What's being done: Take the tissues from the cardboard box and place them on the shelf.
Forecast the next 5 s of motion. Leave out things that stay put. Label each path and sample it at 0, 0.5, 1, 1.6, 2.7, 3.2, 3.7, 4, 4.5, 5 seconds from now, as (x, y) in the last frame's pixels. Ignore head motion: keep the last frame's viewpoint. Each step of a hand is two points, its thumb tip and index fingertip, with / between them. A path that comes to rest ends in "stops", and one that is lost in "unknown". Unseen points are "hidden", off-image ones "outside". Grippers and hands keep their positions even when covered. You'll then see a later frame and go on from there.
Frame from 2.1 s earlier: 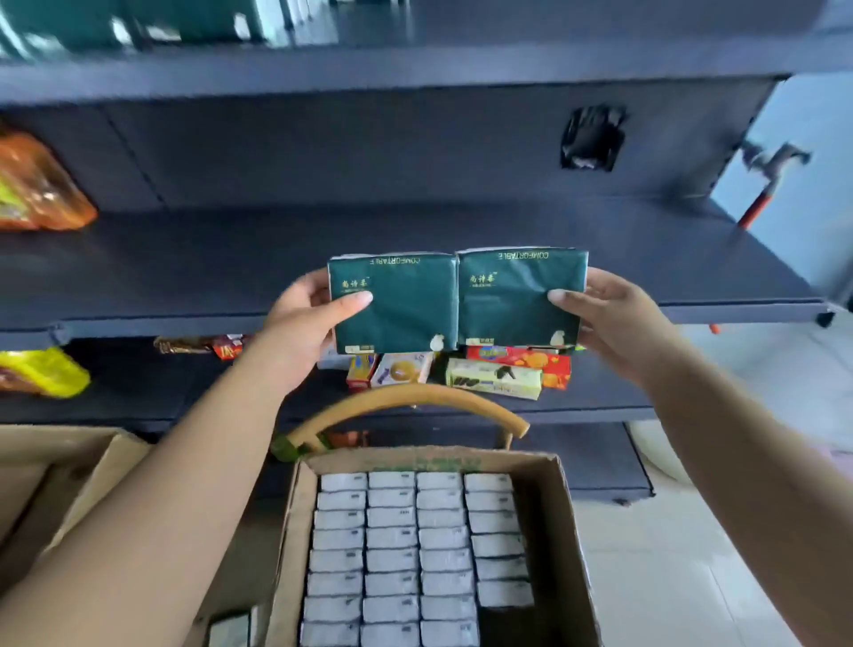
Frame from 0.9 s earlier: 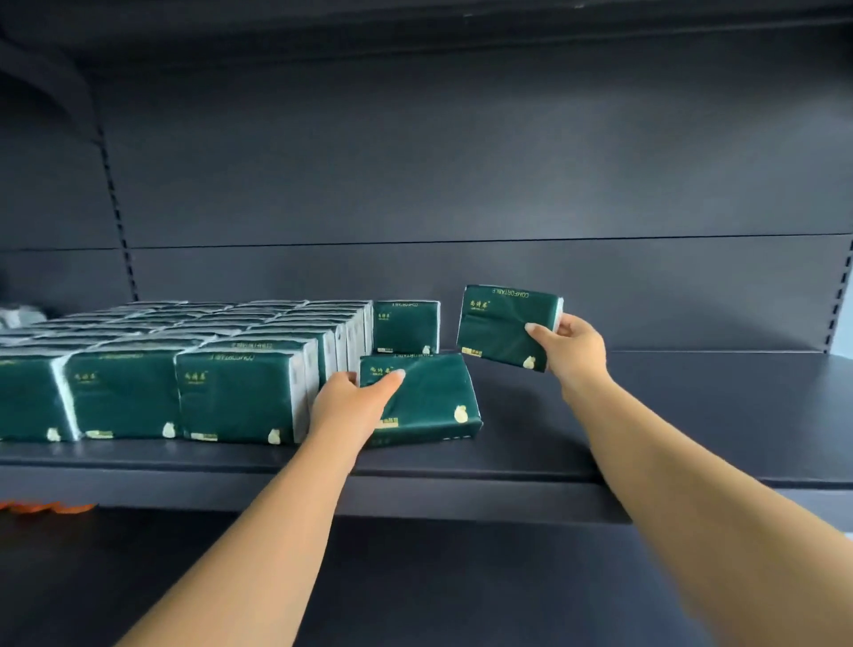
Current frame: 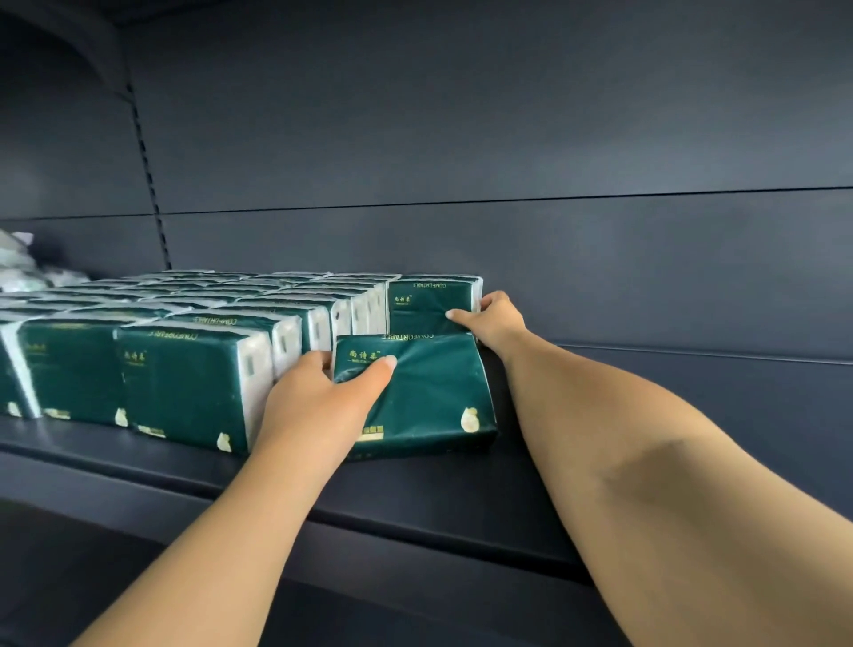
green tissue pack: (413, 394) (428, 378) (501, 355) (436, 320) (431, 324) (431, 324) hidden hidden hidden hidden
left hand: (385, 349)/(371, 370) (392, 340)/(344, 316) (343, 413)/(352, 416) (339, 447)/(331, 485) (338, 421)/(350, 433) outside unknown
right hand: (448, 307)/(480, 302) (456, 302)/(452, 336) (533, 333)/(545, 324) (463, 298)/(481, 315) (446, 384)/(461, 386) outside unknown

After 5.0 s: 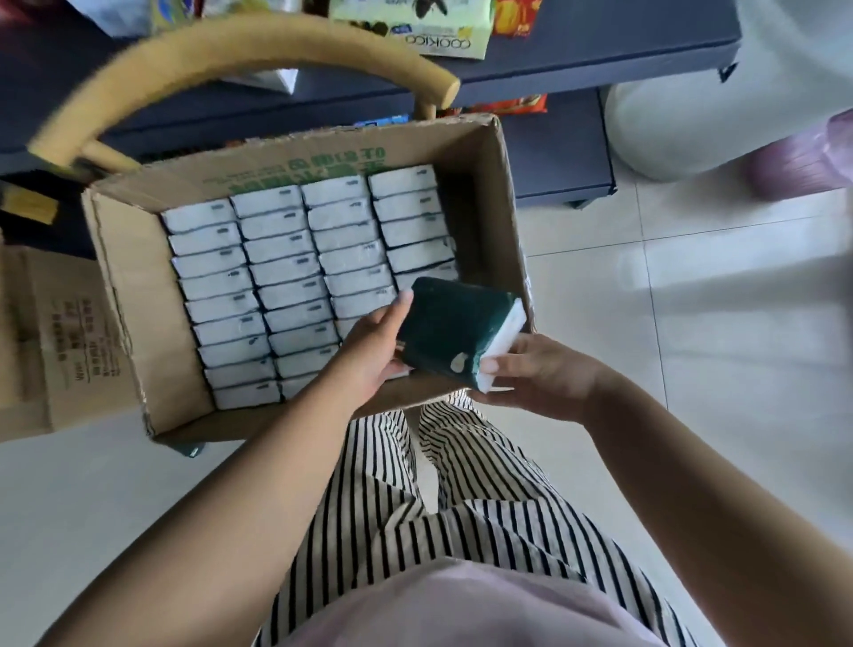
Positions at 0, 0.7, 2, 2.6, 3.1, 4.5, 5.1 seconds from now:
green tissue pack: (460, 331) (531, 263) (396, 277) (394, 334) (374, 259) hidden hidden
green tissue pack: (426, 273) (430, 276) (274, 310) (298, 321) (294, 276) hidden hidden
left hand: (413, 284)/(427, 302) (421, 266)/(412, 264) (299, 334)/(282, 329) (270, 303)/(241, 298) (274, 259)/(266, 261) unknown
right hand: (478, 370)/(454, 361) (550, 271)/(532, 267) (428, 265)/(416, 263) (416, 318)/(415, 315) (403, 239)/(413, 233) unknown

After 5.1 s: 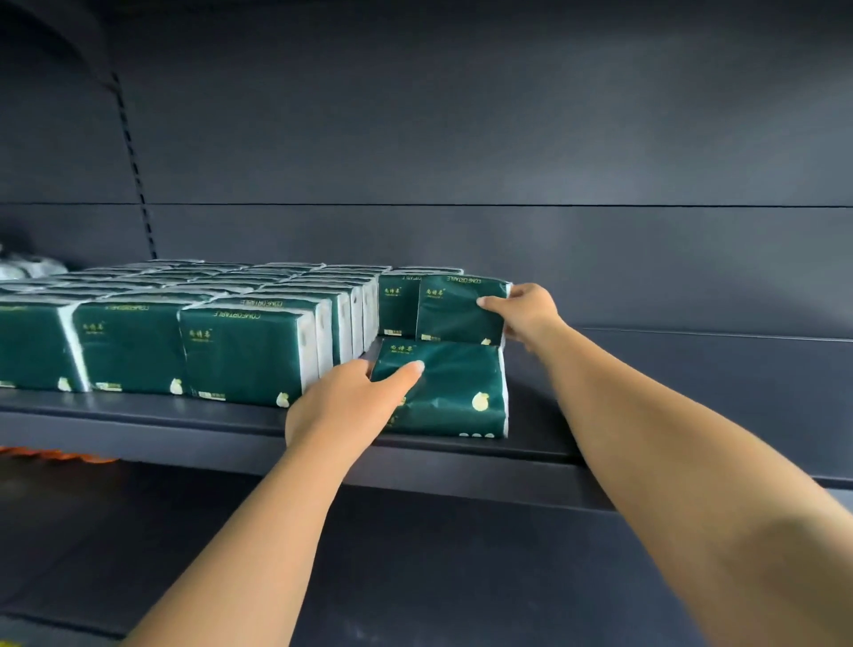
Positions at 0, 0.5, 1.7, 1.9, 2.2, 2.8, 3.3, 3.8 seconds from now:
green tissue pack: (461, 311) (416, 309) (382, 323) (382, 323) hidden hidden hidden hidden
green tissue pack: (443, 388) (437, 385) (491, 345) (470, 327) (426, 321) (412, 319) stops
left hand: (414, 353)/(384, 384) (412, 350)/(387, 392) (386, 410)/(370, 451) (388, 408)/(371, 447) (386, 401)/(368, 445) (389, 407)/(377, 441) (389, 425)/(399, 433) outside
right hand: (472, 300)/(490, 303) (428, 297)/(459, 319) (509, 347)/(524, 343) (487, 328)/(506, 331) (444, 319)/(456, 320) (435, 319)/(451, 337) (490, 373)/(502, 362) outside

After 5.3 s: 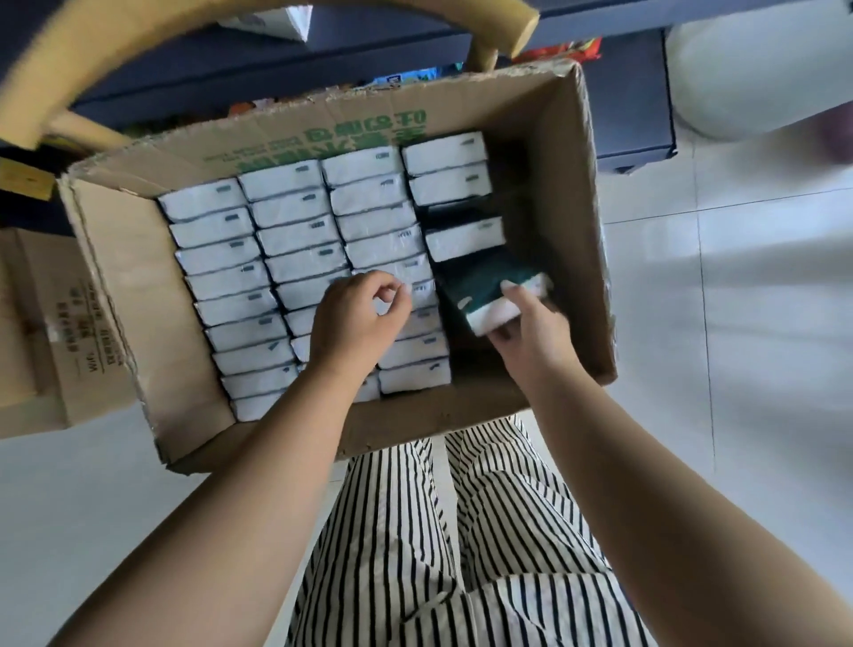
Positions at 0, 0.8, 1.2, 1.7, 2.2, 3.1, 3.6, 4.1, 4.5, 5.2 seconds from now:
green tissue pack: (493, 289) (543, 314) (571, 298) (385, 327) (403, 321) outside hidden hidden hidden hidden
green tissue pack: (465, 237) (484, 243) (467, 227) (185, 351) (212, 326) hidden hidden hidden hidden hidden
left hand: (403, 279)/(398, 280) (448, 237)/(432, 226) (415, 223)/(410, 231) (258, 334)/(249, 338) (231, 298)/(199, 283) outside unknown
right hand: (498, 288)/(501, 289) (560, 316)/(553, 300) (588, 297)/(579, 270) (421, 290)/(400, 286) (432, 287)/(425, 287) outside unknown

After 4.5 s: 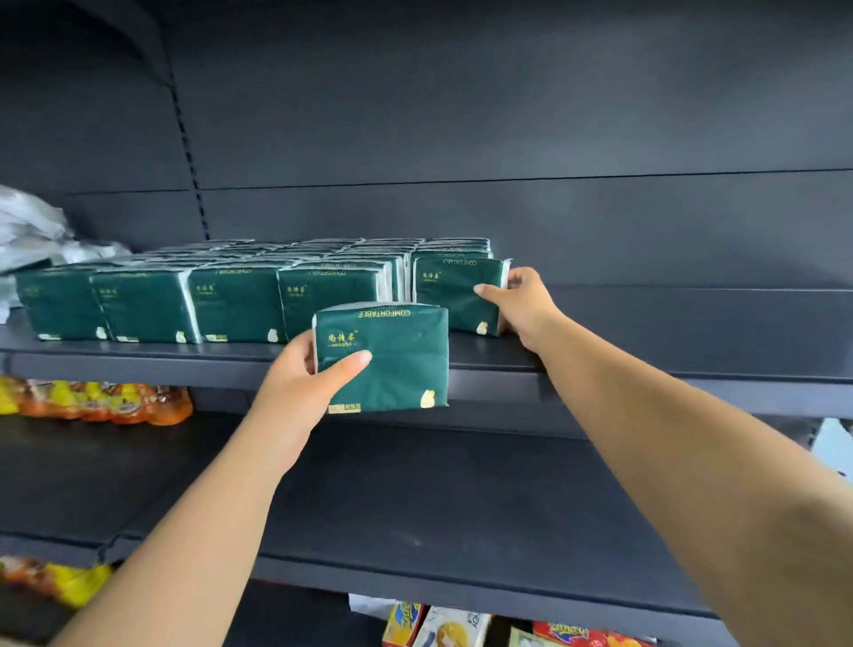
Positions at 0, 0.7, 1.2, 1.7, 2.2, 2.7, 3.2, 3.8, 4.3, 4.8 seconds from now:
green tissue pack: (460, 293) (451, 279) (450, 284) (446, 263) (446, 263) hidden hidden hidden hidden hidden
green tissue pack: (381, 358) (396, 345) (384, 356) (489, 324) (471, 293) (449, 289) stops
left hand: (368, 352)/(364, 328) (384, 345)/(385, 316) (366, 351)/(365, 327) (433, 312)/(425, 294) (449, 351)/(445, 354) (446, 351)/(442, 354) (454, 360)/(444, 363) (492, 590)/(468, 584) outside outside
right hand: (476, 279)/(500, 277) (464, 271)/(489, 263) (480, 268)/(504, 270) (535, 318)/(519, 311) (494, 291)/(501, 300) (477, 286)/(487, 298) (497, 294)/(507, 321) (565, 584)/(565, 540) outside outside

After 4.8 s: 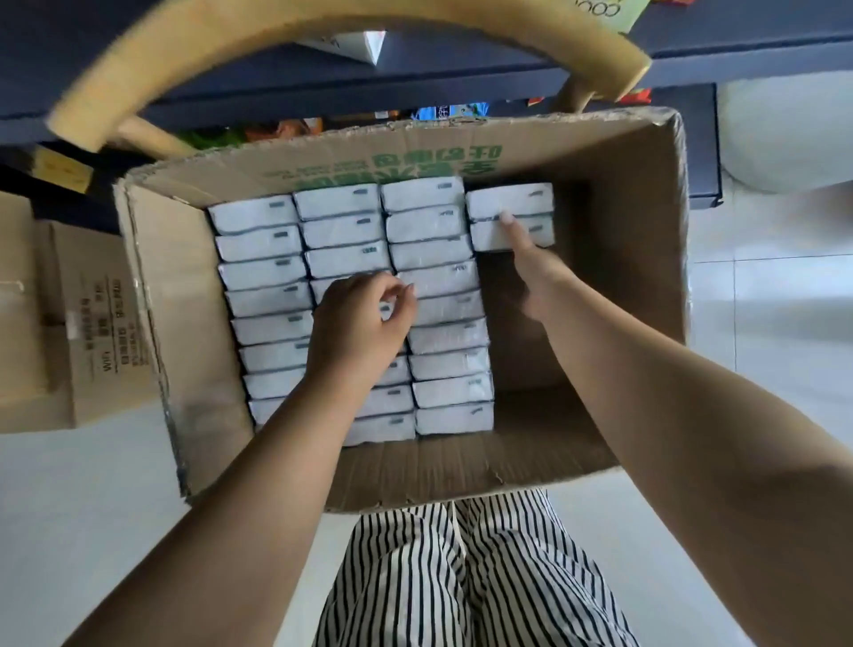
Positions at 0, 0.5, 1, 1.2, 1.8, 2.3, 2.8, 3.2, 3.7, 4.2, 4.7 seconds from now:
green tissue pack: (512, 233) (525, 260) (536, 281) (539, 283) (520, 284) (493, 353) (483, 328) (587, 41) hidden hidden hidden
green tissue pack: (509, 201) (525, 221) (542, 211) (545, 199) (344, 287) (350, 315) (359, 321) outside hidden hidden hidden
left hand: (416, 278)/(400, 285) (512, 235)/(497, 195) (517, 214)/(497, 197) (507, 208)/(489, 189) (350, 320)/(338, 309) (344, 291)/(317, 275) (343, 287)/(328, 293) outside unknown
right hand: (498, 214)/(505, 248) (532, 248)/(525, 256) (548, 257)/(545, 278) (545, 283)/(552, 289) (541, 289)/(534, 270) (518, 344)/(510, 325) (510, 323)/(497, 306) (637, 42)/(600, 6) unknown

